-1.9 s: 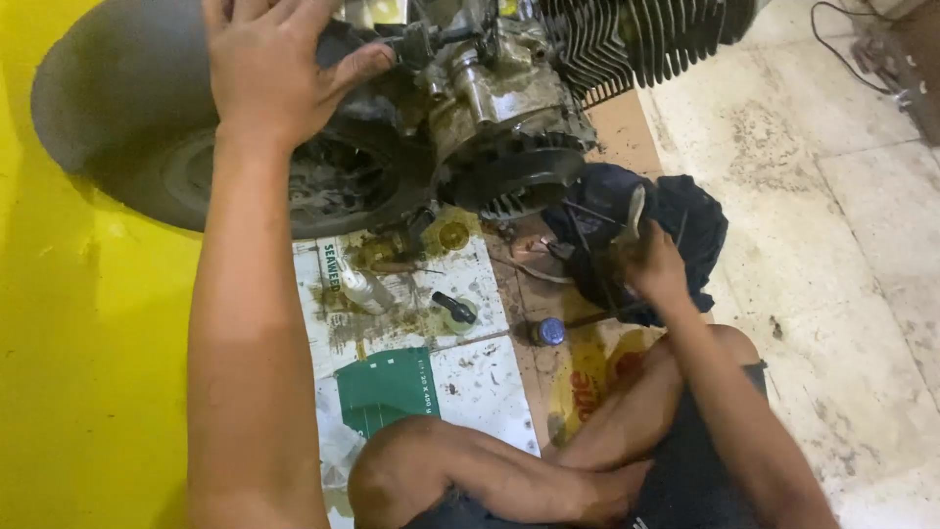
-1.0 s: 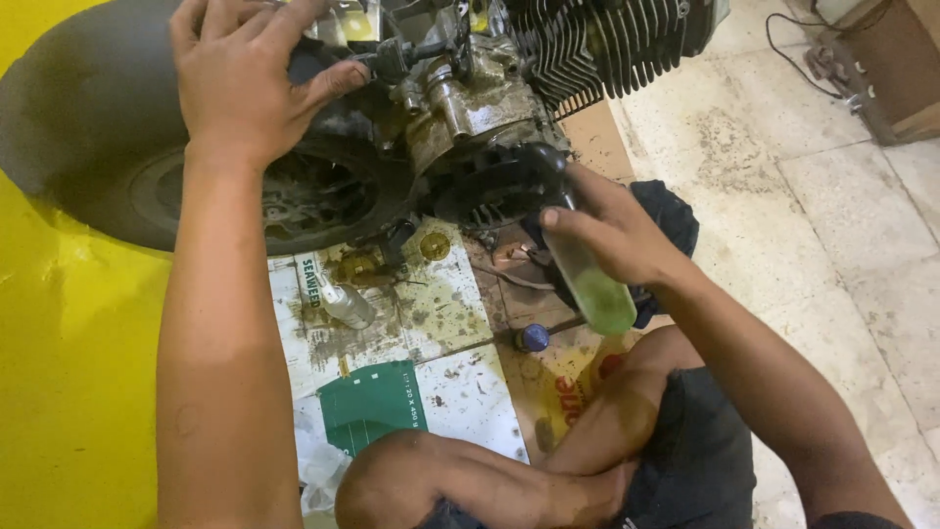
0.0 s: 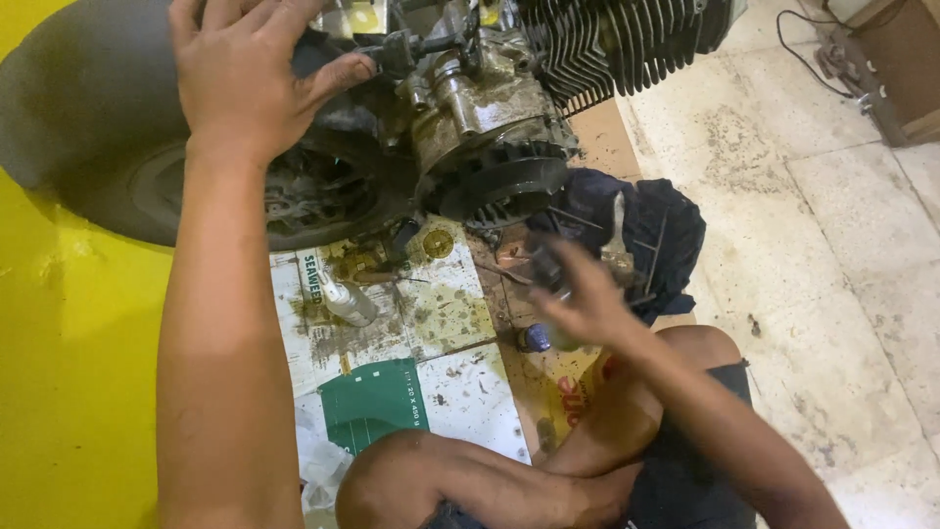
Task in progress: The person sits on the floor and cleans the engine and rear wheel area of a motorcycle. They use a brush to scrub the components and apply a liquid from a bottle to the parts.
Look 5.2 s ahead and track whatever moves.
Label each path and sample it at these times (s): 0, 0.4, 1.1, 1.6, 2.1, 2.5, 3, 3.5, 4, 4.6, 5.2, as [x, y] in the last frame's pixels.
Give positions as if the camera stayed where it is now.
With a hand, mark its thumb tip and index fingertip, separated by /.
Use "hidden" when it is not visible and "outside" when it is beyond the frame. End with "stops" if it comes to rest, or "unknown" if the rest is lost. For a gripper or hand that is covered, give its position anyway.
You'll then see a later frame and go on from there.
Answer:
paintbrush with pale handle: [617, 250] [617, 250] [617, 250] [617, 250] [617, 250] [616, 240] [693, 198] [526, 270] [572, 245] [573, 248] [600, 231]
spray bottle of green liquid with black nozzle: [555, 294] [509, 290] [524, 288] [531, 278] [466, 330] stops
left hand: [371, 61]/outside [366, 61]/outside [371, 63]/outside [368, 61]/outside [441, 213]/[430, 199] [419, 205]/[459, 228] [422, 213]/[437, 217] [389, 226]/[423, 210] [425, 220]/[428, 215] [465, 212]/[435, 215] [442, 213]/[453, 225]
right hand: [530, 287]/[528, 239] [485, 243]/[493, 214] [493, 244]/[493, 197] [512, 231]/[507, 180] [455, 345]/[449, 293] [593, 248]/[622, 247] [674, 172]/[683, 184] [506, 230]/[498, 216] [559, 232]/[561, 213] [537, 233]/[535, 239] [564, 218]/[573, 248]

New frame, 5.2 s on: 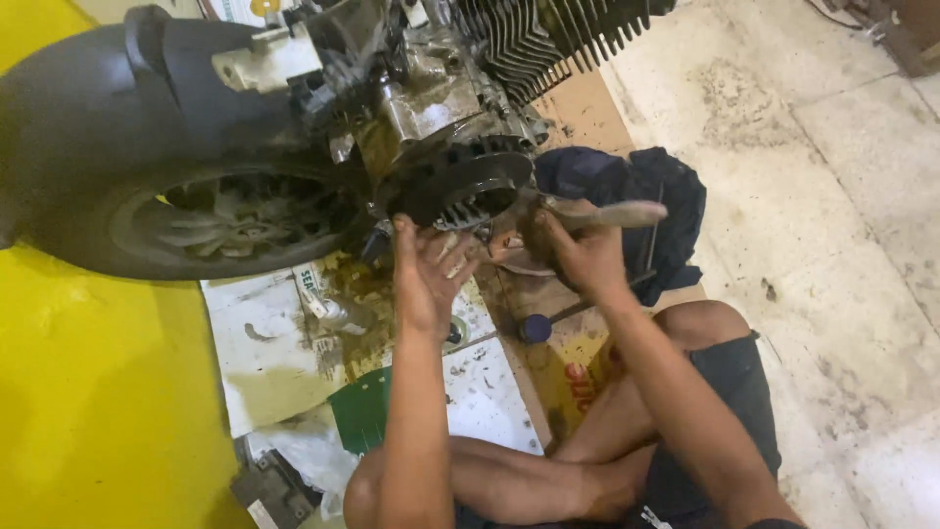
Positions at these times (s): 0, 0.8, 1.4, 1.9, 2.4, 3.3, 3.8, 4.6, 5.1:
paintbrush with pale handle: [576, 217] hidden hidden [555, 233] [568, 201] [465, 231] [416, 264] [464, 251] [487, 230]
left hand: [399, 223]/[426, 229] [384, 198]/[429, 207] [407, 206]/[393, 206] [456, 237]/[394, 213] [435, 231]/[397, 210] [433, 225]/[410, 203] [425, 230]/[413, 214] [439, 231]/[407, 214] [437, 228]/[404, 209]
right hand: [537, 209]/[550, 238] [500, 194]/[497, 148] [504, 204]/[518, 181] [554, 255]/[570, 240] [520, 193]/[527, 172] [472, 202]/[452, 185] [443, 223]/[423, 214] [475, 207]/[460, 202] [494, 194]/[467, 176]

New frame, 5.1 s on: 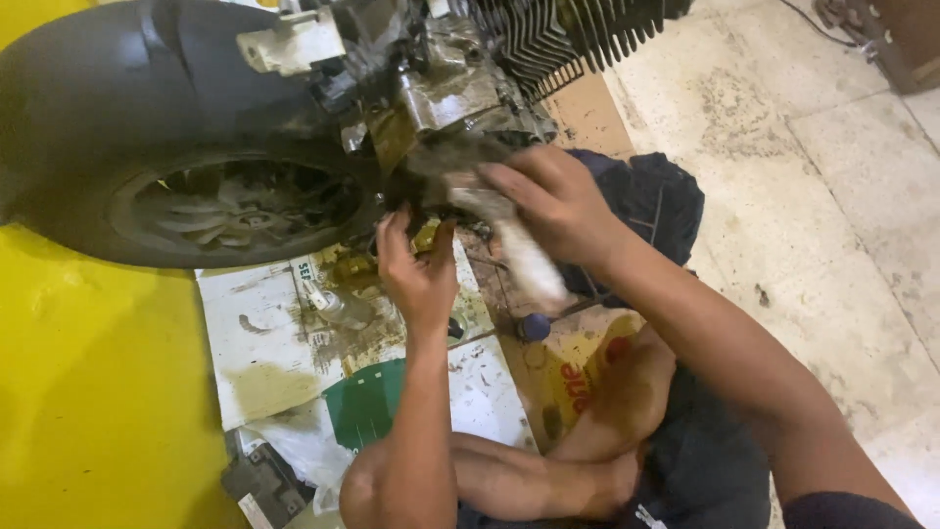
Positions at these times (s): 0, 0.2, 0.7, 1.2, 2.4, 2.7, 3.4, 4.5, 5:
paintbrush with pale handle: [499, 220] [585, 206] [607, 212] [598, 198] [508, 217] [595, 199] [447, 209] [588, 77] [554, 110]
left hand: [443, 219]/[412, 199] [438, 218]/[411, 196] [466, 227]/[405, 203] [461, 218]/[439, 225] [453, 206]/[428, 172] [455, 201]/[415, 186] [450, 210]/[418, 188] [448, 204]/[416, 179] [447, 206]/[404, 190]
right hand: [505, 186]/[479, 167] [557, 192]/[551, 170] [564, 196]/[571, 185] [546, 187]/[551, 169] [496, 187]/[478, 171] [551, 181]/[550, 163] [471, 181]/[437, 174] [549, 72]/[547, 84] [516, 105]/[527, 110]

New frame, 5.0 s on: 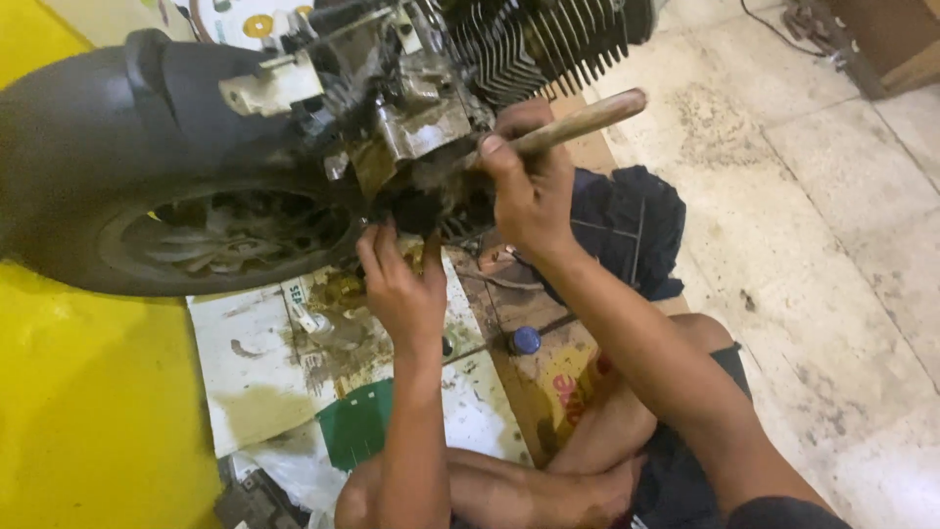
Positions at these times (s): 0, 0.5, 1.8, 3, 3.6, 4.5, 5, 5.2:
paintbrush with pale handle: [521, 144] [564, 128] [563, 253] [555, 263] stops
spray bottle of green liquid with black nozzle: hidden hidden [436, 348] [493, 306] [511, 289] [509, 293] [492, 296] [489, 296]
round black finned engine flywheel: [433, 203] [451, 195] [450, 201] [448, 201] [451, 201] [447, 204] [451, 201] [452, 196]
left hand: [432, 233]/[391, 219] [438, 224]/[411, 199] [412, 246]/[399, 209] [426, 248]/[397, 214] [431, 251]/[398, 241] [435, 229]/[403, 203] [441, 250]/[425, 245] [442, 254]/[424, 255]
right hand: [488, 139]/[498, 144] [533, 119]/[527, 115] [535, 256]/[549, 263] [464, 267]/[469, 254] [478, 265]/[490, 236] [476, 263]/[485, 227] [464, 260]/[474, 230] [460, 262]/[473, 242]

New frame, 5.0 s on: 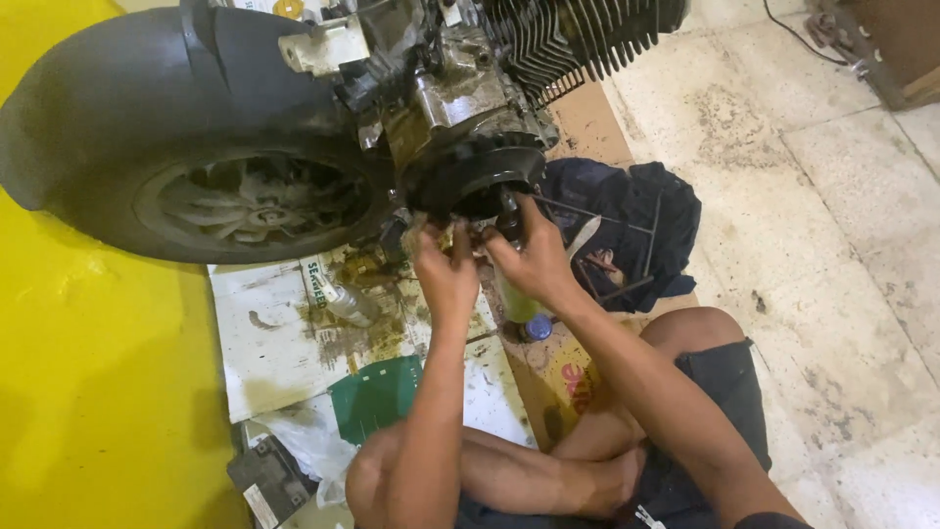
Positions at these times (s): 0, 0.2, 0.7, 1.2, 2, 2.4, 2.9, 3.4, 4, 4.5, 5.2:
paintbrush with pale handle: [576, 242] [576, 242] [576, 242] [576, 242] [576, 242] [576, 242] [574, 229] [485, 207] [500, 205] [503, 202] [531, 199]
spray bottle of green liquid with black nozzle: [514, 264] [511, 265] [509, 265] [514, 257] [448, 298] stops
left hand: [462, 223]/[445, 218] [463, 227]/[444, 228] [462, 221]/[431, 215] [433, 222]/[415, 209] [456, 199]/[432, 169] [446, 201]/[426, 175] [439, 202]/[426, 177] [431, 194]/[430, 184] stops
right hand: [485, 232]/[496, 204] [481, 234]/[495, 216] [485, 236]/[495, 218] [476, 246]/[486, 215] [515, 325]/[522, 312] [567, 271]/[580, 275] [532, 262]/[532, 250] [485, 242]/[487, 213] [505, 243]/[504, 209] [514, 228]/[513, 207] [503, 230]/[508, 217]

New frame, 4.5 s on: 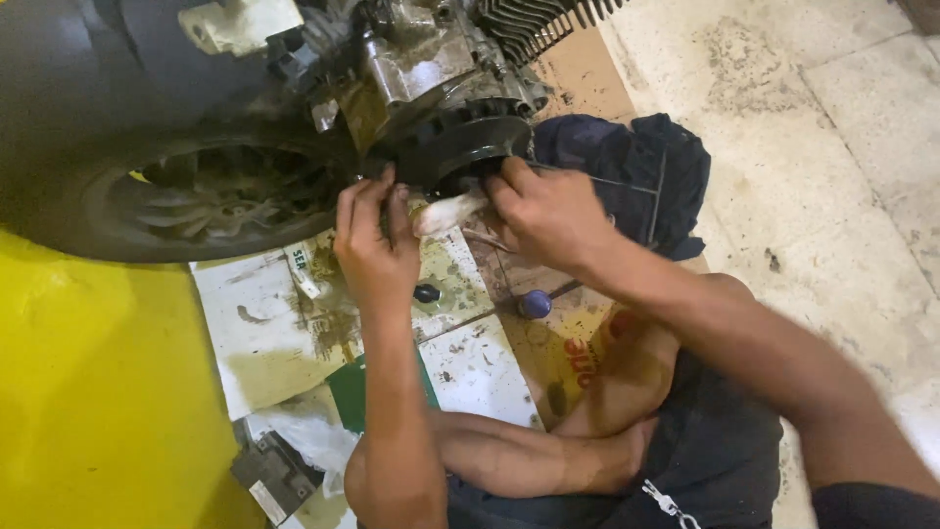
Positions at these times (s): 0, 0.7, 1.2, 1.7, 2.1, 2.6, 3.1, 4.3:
paintbrush with pale handle: [467, 206] [499, 200] [468, 248] [531, 216] [550, 198] [516, 232] [521, 229] [539, 253]
left hand: [393, 187]/[394, 179] [396, 187]/[394, 178] [397, 188]/[394, 186] [396, 189]/[393, 183] [395, 188]/[392, 184] [406, 191]/[395, 180] [396, 191]/[393, 187] [488, 136]/[497, 109]
right hand: [500, 211]/[497, 188] [488, 213]/[492, 199] [484, 212]/[458, 203] [478, 196]/[501, 195] [488, 206]/[514, 189] [471, 229]/[494, 206] [485, 217]/[503, 211] [499, 214]/[521, 217]

